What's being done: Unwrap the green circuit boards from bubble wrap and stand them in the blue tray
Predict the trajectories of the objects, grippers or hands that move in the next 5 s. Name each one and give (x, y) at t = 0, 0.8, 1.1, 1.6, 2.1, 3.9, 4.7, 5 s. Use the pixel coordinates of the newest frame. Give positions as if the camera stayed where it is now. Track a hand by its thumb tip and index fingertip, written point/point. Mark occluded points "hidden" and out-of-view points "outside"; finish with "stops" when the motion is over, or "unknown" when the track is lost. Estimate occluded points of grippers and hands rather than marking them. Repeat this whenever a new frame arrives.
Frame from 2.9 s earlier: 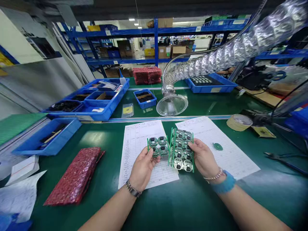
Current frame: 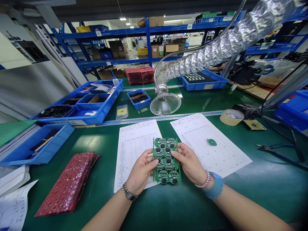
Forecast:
small green circuit board panel: (165, 150) (168, 145) (143, 145) (132, 144) (126, 149) (126, 149) hidden hidden
large green circuit board panel: (167, 162) (169, 154) (146, 152) (134, 149) (126, 152) stops
red bubble-wrapped board pack: (68, 184) (68, 184) (68, 184) (76, 179) outside outside (58, 196) (71, 175)
left hand: (159, 159)/(159, 149) (146, 161)/(142, 146) (126, 182)/(124, 162) (90, 178)/(75, 159) outside/(50, 195) outside unknown
right hand: (172, 151)/(172, 148) (170, 149)/(171, 144) (144, 145)/(146, 143) (135, 143)/(140, 138) outside/(72, 211) outside (53, 197)/(64, 189) (62, 173)/(73, 170)

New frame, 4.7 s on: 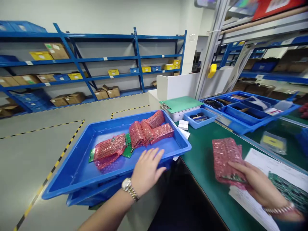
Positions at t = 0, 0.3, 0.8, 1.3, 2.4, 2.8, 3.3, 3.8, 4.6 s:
red bubble-wrapped board pack: (228, 160) (220, 149) (222, 150) (219, 152) (224, 135) (232, 133) stops
red bubble-wrapped board pack: (162, 132) (162, 132) (169, 132) (183, 128) (222, 128) (229, 130) stops
large blue tray: (120, 153) (120, 150) (127, 145) (127, 145) (135, 138) (135, 136) (138, 138) (151, 136) (151, 136)
printed white paper form: (184, 135) (184, 135) (184, 135) (184, 135) (184, 135) (183, 137) (213, 159) outside outside
left hand: (167, 169)/(167, 153) (153, 172)/(147, 173) (169, 140)/(167, 122) (187, 131)/(180, 119) (163, 163)/(167, 161) (160, 159)/(163, 156) (161, 156)/(162, 153) (188, 173)/(188, 157) (228, 165)/(225, 160)
right hand: (230, 159)/(228, 159) (221, 146)/(220, 148) (222, 150)/(222, 152) (221, 152)/(221, 150) (217, 129)/(221, 121) (184, 136)/(185, 136) (228, 155)/(226, 151) outside outside

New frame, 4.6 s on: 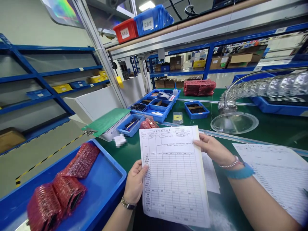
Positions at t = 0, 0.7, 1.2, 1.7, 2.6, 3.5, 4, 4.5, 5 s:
red bubble-wrapped board pack: (82, 161) (82, 161) (88, 155) (73, 156) (83, 174) (82, 173) (83, 175) (82, 175) (78, 178)
printed white paper form: (174, 175) (188, 173) (164, 155) stops
left hand: (148, 164)/(147, 160) (125, 159)/(123, 151) (91, 164)/(79, 154) (71, 168)/(59, 159) (83, 176)/(74, 171) (85, 176)/(74, 170) (86, 177)/(74, 172) (86, 177)/(77, 171) (85, 179)/(73, 175)
right hand: (195, 141)/(189, 135) (196, 143)/(193, 141) (176, 134)/(177, 126) (133, 142)/(133, 129) (94, 182)/(89, 185) (98, 180)/(86, 175) (97, 181)/(86, 177) (95, 179)/(83, 176) (95, 183)/(83, 182)

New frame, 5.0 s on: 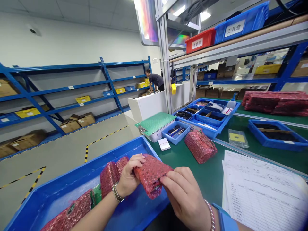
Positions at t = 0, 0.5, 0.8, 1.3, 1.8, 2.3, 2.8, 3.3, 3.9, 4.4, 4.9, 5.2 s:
red bubble-wrapped board pack: (152, 175) (153, 175) (150, 159) (187, 147) (191, 150) (189, 152) (189, 150) (187, 145) (189, 153) stops
red bubble-wrapped board pack: (110, 179) (110, 179) (110, 179) (110, 179) (110, 186) (105, 177) (136, 175) (139, 179) (139, 183) (137, 187) (138, 189) (134, 175)
left hand: (148, 175)/(142, 167) (149, 176)/(143, 168) (152, 171)/(147, 156) (140, 156)/(138, 149) (123, 169)/(113, 161) (109, 170)/(108, 166) (144, 194)/(136, 159) (147, 195)/(138, 161) (146, 194)/(140, 164) (144, 199)/(139, 165) (143, 197)/(140, 166) (142, 192)/(140, 168)
right hand: (168, 188)/(160, 183) (169, 187)/(161, 187) (163, 176)/(169, 151) (191, 150)/(195, 143) (193, 152)/(196, 144) (189, 154)/(193, 145) (194, 152)/(195, 145) (189, 153)/(191, 145) (159, 193)/(145, 189) (152, 204)/(139, 193) (150, 208)/(134, 198) (150, 207)/(143, 174)

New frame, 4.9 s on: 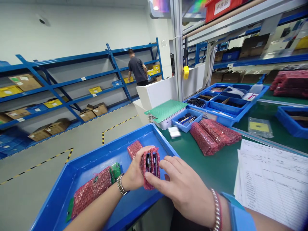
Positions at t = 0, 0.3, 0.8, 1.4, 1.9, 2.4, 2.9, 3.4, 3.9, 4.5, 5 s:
red bubble-wrapped board pack: (151, 168) (147, 156) (189, 133) (192, 136) (192, 141) stops
red bubble-wrapped board pack: (135, 150) (138, 153) (141, 157) (140, 155) (148, 157) (149, 156) (150, 159) (185, 142) (186, 145) (185, 147) (186, 149)
loose red bubble wrap bag: (91, 191) (91, 191) (91, 191) (91, 191) (91, 191) (91, 191) (91, 191) (91, 191) (94, 200) (67, 184) (140, 169)
green circuit board with rows of components: hidden hidden hidden hidden hidden hidden hidden hidden hidden (47, 169) (110, 161)
left hand: (155, 176)/(151, 149) (154, 172)/(151, 151) (139, 144)/(131, 139) (141, 149)/(140, 147) (146, 149)/(150, 148) (146, 148)/(150, 146) (147, 150)/(148, 147) (85, 139)/(84, 133) (97, 199)/(101, 175) (68, 181)/(66, 167) (135, 157)/(137, 150)
right hand: (162, 185)/(147, 175) (162, 184)/(155, 156) (192, 141)/(194, 129) (195, 141)/(196, 133) (162, 172)/(153, 164) (162, 173)/(154, 161) (159, 171)/(154, 157) (188, 151)/(193, 141) (192, 151)/(195, 142) (189, 150)/(191, 140) (149, 179)/(146, 158)

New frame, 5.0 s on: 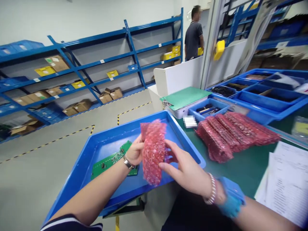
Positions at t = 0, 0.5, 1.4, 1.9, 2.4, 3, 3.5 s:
loose red bubble wrap bag: (154, 151) (161, 150) (173, 159) (176, 134) (162, 149) (157, 147) (166, 147)
green circuit board with rows of components: (126, 139) (168, 142) (167, 145) (170, 147) (180, 142) (168, 136) (175, 141)
left hand: (150, 140)/(151, 133) (164, 143)/(162, 137) (165, 144)/(167, 138) (160, 138)/(165, 135) (162, 146)/(161, 143) (163, 145)/(167, 141) (166, 146)/(166, 136)
right hand: (163, 163)/(161, 142) (170, 154)/(169, 141) (175, 144)/(169, 139) (173, 151)/(172, 140) (186, 145)/(182, 129) (170, 156)/(167, 141) (177, 145)/(177, 136)

